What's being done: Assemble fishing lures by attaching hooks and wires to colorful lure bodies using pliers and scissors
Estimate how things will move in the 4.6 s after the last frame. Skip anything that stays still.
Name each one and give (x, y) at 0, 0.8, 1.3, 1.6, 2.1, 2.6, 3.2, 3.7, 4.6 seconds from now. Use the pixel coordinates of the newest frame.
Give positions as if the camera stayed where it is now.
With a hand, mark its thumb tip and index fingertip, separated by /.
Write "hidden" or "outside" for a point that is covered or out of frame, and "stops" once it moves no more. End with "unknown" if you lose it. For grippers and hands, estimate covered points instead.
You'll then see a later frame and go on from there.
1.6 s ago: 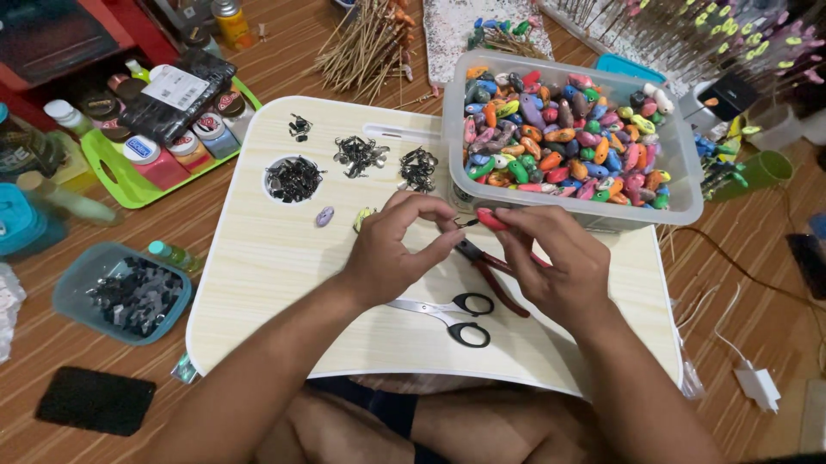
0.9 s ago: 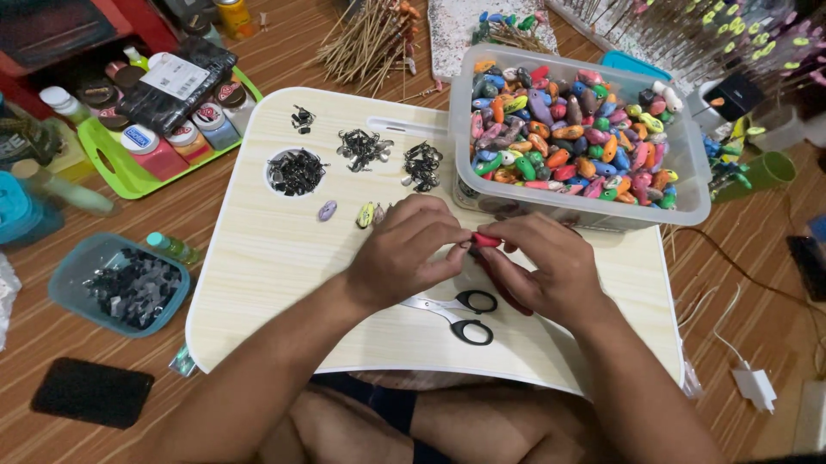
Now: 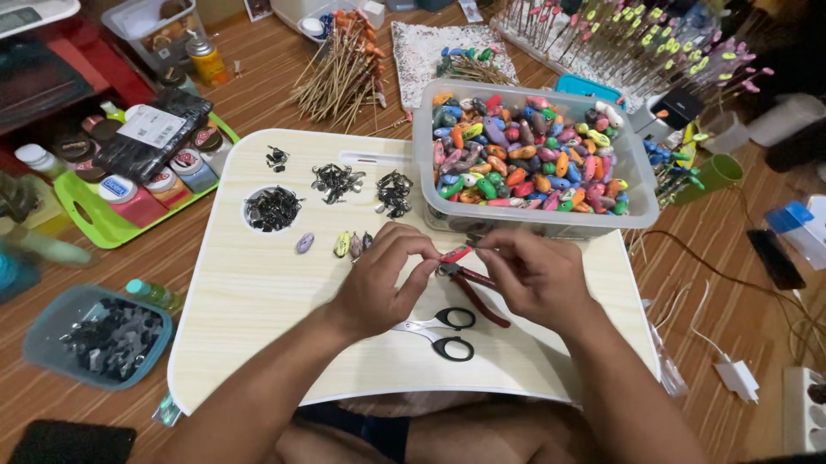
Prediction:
pink lure body: (456, 255) (449, 268) (451, 269) (451, 269) (441, 264) (417, 242) (432, 250) (430, 247) (435, 265)
left hand: (434, 260)/(438, 255) (447, 276)/(450, 259) (442, 263)/(447, 261) (443, 258)/(446, 256) (443, 272)/(435, 263) (424, 246)/(391, 253) (428, 251)/(394, 249) (430, 256)/(406, 251) (428, 254)/(433, 248)
right hand: (487, 253)/(483, 248) (461, 266)/(458, 258) (461, 262)/(459, 252) (463, 256)/(461, 249) (459, 250)/(453, 243) (462, 256)/(453, 245) (443, 267)/(442, 253) (441, 277)/(449, 271) (451, 272)/(448, 257)

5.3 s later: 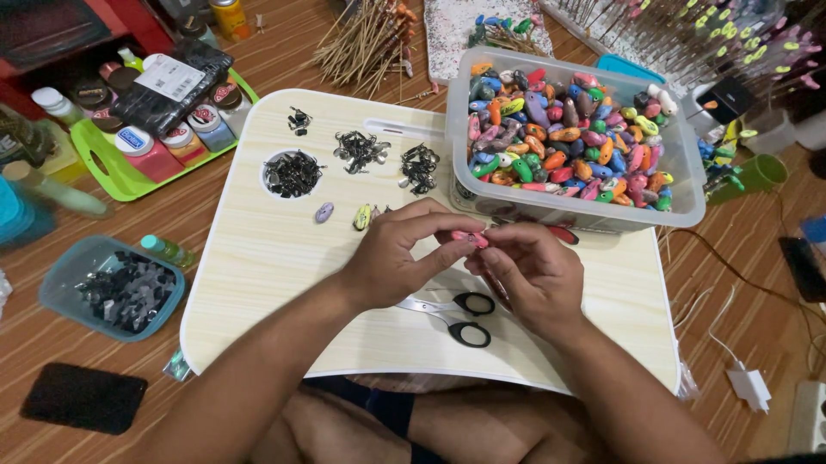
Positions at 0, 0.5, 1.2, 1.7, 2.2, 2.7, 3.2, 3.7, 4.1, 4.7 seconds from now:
pink lure body: (471, 240) (472, 242) (474, 238) (474, 247) (461, 249) (464, 260) (461, 270) stops
red-handled long-nose pliers: (498, 289) (498, 289) hidden hidden (496, 270) (517, 250) (541, 288) (540, 287) (535, 287) (538, 273)
left hand: (468, 249)/(478, 225) (471, 254)/(480, 228) (469, 252)/(478, 210) (466, 249)/(477, 224) (471, 277)/(478, 232) (469, 278)/(479, 249) (467, 292)/(472, 273) (460, 294)/(468, 273) (462, 294)/(464, 273) (469, 290)/(468, 274)
right hand: (490, 256)/(493, 231) (490, 261)/(496, 234) (488, 265)/(498, 241) (477, 271)/(496, 255) (504, 292)/(512, 263) (525, 279)/(539, 271) (556, 310)/(549, 298) (561, 306)/(555, 288) (560, 300)/(553, 279) (563, 263)/(570, 249)

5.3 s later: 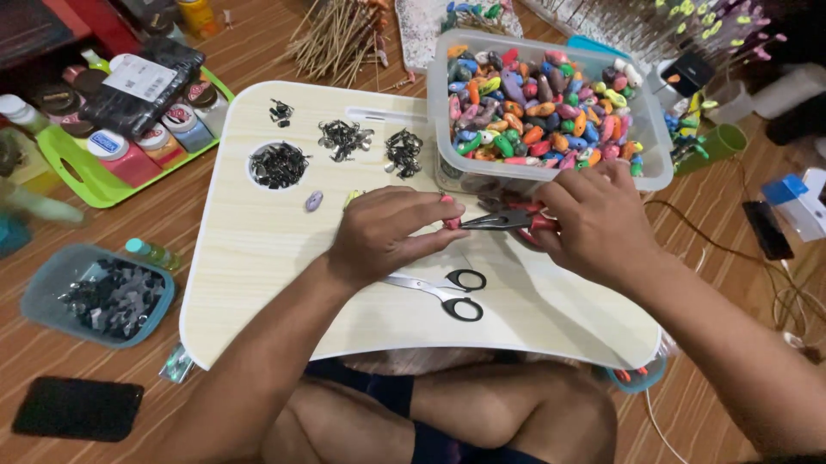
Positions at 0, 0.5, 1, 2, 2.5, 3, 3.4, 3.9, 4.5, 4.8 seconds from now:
pink lure body: (450, 214) (476, 212) (474, 221) (460, 221) (475, 220) (473, 227) (473, 233) (469, 242) (461, 231) (435, 192)
red-handled long-nose pliers: (521, 220) (531, 236) (537, 248) (520, 218) (535, 241) (531, 250) (529, 252) (528, 260) (523, 245) (509, 226)
left hand: (458, 229)/(459, 212) (466, 217)/(480, 200) (468, 226)/(480, 206) (454, 228)/(475, 191) (471, 231)/(483, 208) (470, 234)/(487, 216) (470, 242)/(491, 224) (467, 253)/(488, 238) (457, 238)/(477, 223) (430, 200)/(449, 188)
right hand: (537, 217)/(543, 202) (467, 233)/(489, 204) (481, 228)/(490, 211) (488, 241)/(492, 215) (541, 256)/(522, 234) (537, 260)/(517, 252) (535, 264)/(524, 268) (515, 268)/(520, 271) (515, 255)/(506, 246) (518, 242)/(498, 222)

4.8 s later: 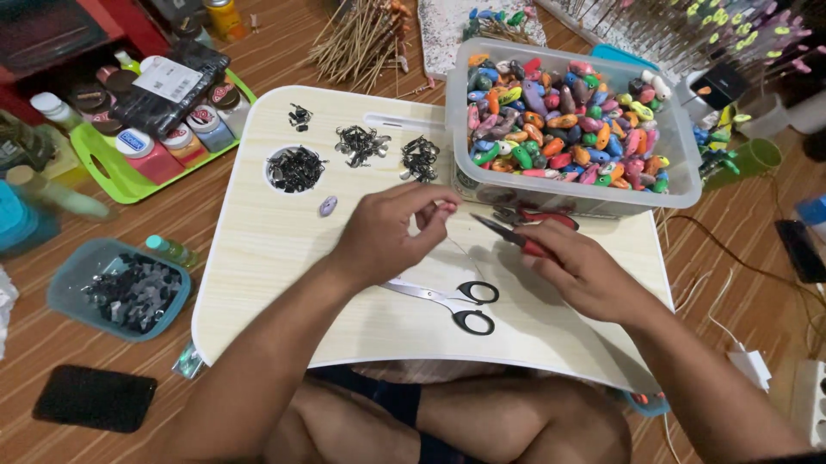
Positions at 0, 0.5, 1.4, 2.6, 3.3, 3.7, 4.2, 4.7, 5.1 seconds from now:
pink lure body: (447, 205) (460, 206) (472, 222) (474, 235) (472, 235) (475, 229) stops
red-handled long-nose pliers: (521, 241) (480, 239) hidden hidden hidden hidden hidden hidden hidden
left hand: (441, 213)/(462, 201) (449, 196)/(461, 198) (469, 230)/(480, 210) (461, 226)/(483, 207) (459, 225)/(479, 212) (463, 230)/(473, 211) (472, 239)/(470, 220) (472, 232)/(467, 217) (470, 229)/(467, 213)
right hand: (530, 258)/(510, 235) (480, 253)/(479, 219) (477, 239)/(486, 219) (465, 261)/(490, 251) (469, 259)/(490, 245) (479, 251)/(493, 228) (472, 243)/(479, 220) (480, 240)/(487, 226) (477, 248)/(482, 219)

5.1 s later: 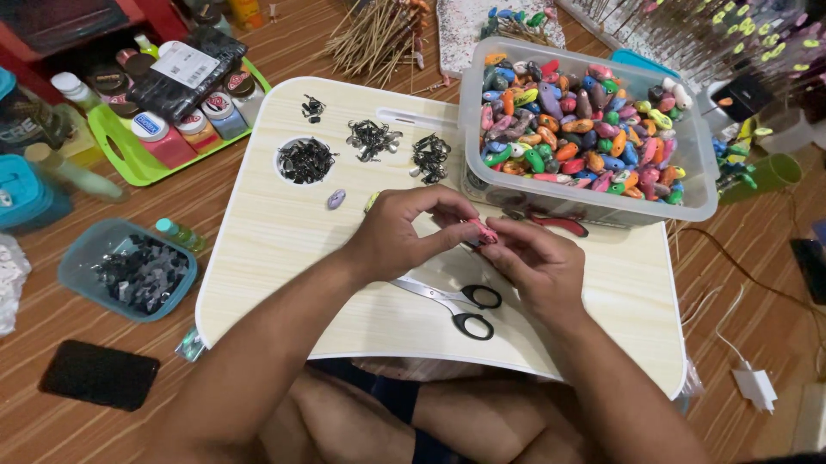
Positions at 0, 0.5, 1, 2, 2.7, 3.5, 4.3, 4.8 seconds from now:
pink lure body: (483, 232) (460, 203) (364, 220) (356, 230) stops
yellow lure: (372, 201) (372, 201) (372, 201) (372, 201) (362, 169) stops
brownish-mauve lure: (386, 200) (386, 200) (386, 200) (386, 200) (373, 175) stops
black lure: hidden hidden (402, 201) (402, 201) (401, 197) (399, 193) (390, 177) (386, 174)
left hand: (476, 233)/(473, 217) (445, 201)/(455, 184) (371, 237)/(371, 203) (368, 231)/(367, 194) (354, 188)/(359, 163) (369, 194)/(376, 168) (367, 193)/(375, 169) (331, 199)/(337, 182)
right hand: (483, 253)/(489, 223) (485, 236)/(496, 209) (496, 248)/(500, 230) (419, 224)/(414, 200) (382, 196)/(375, 165) (404, 211)/(392, 184) (393, 194)/(386, 171) (369, 252)/(364, 220)

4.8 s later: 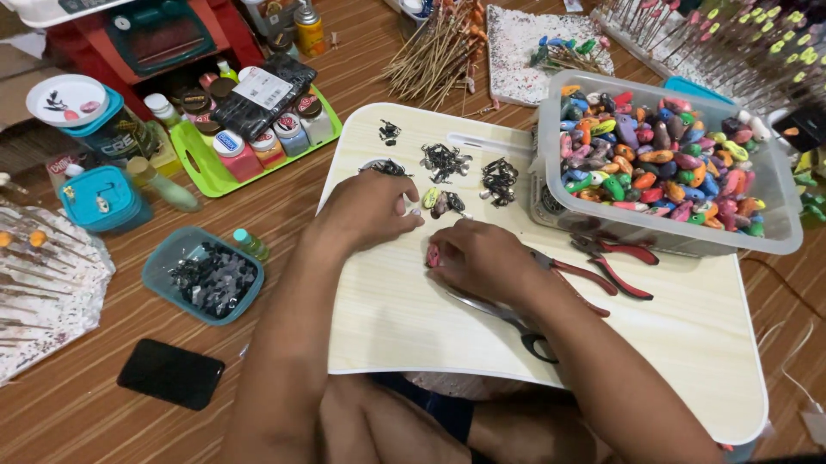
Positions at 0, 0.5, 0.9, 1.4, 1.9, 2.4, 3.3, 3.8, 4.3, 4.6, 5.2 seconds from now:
pink lure body: (434, 255) (426, 225) stops
lavender lure body: (412, 209) (408, 213) (411, 209) (416, 208) (402, 178) (433, 207) (486, 254) stops
left hand: (410, 222)/(414, 206) (399, 223)/(403, 215) (403, 224)/(412, 210) (410, 227)/(418, 210) (402, 197)/(408, 173) (501, 268)/(505, 247) (376, 166)/(385, 157) (361, 172)/(365, 164) (363, 175)/(367, 172) (360, 166)/(363, 166) (380, 168)/(383, 166)
right hand: (442, 275)/(437, 244) (431, 245)/(429, 211) (429, 244)/(430, 224) (427, 240)/(433, 227) (448, 243)/(448, 219) (528, 265)/(527, 244) stops

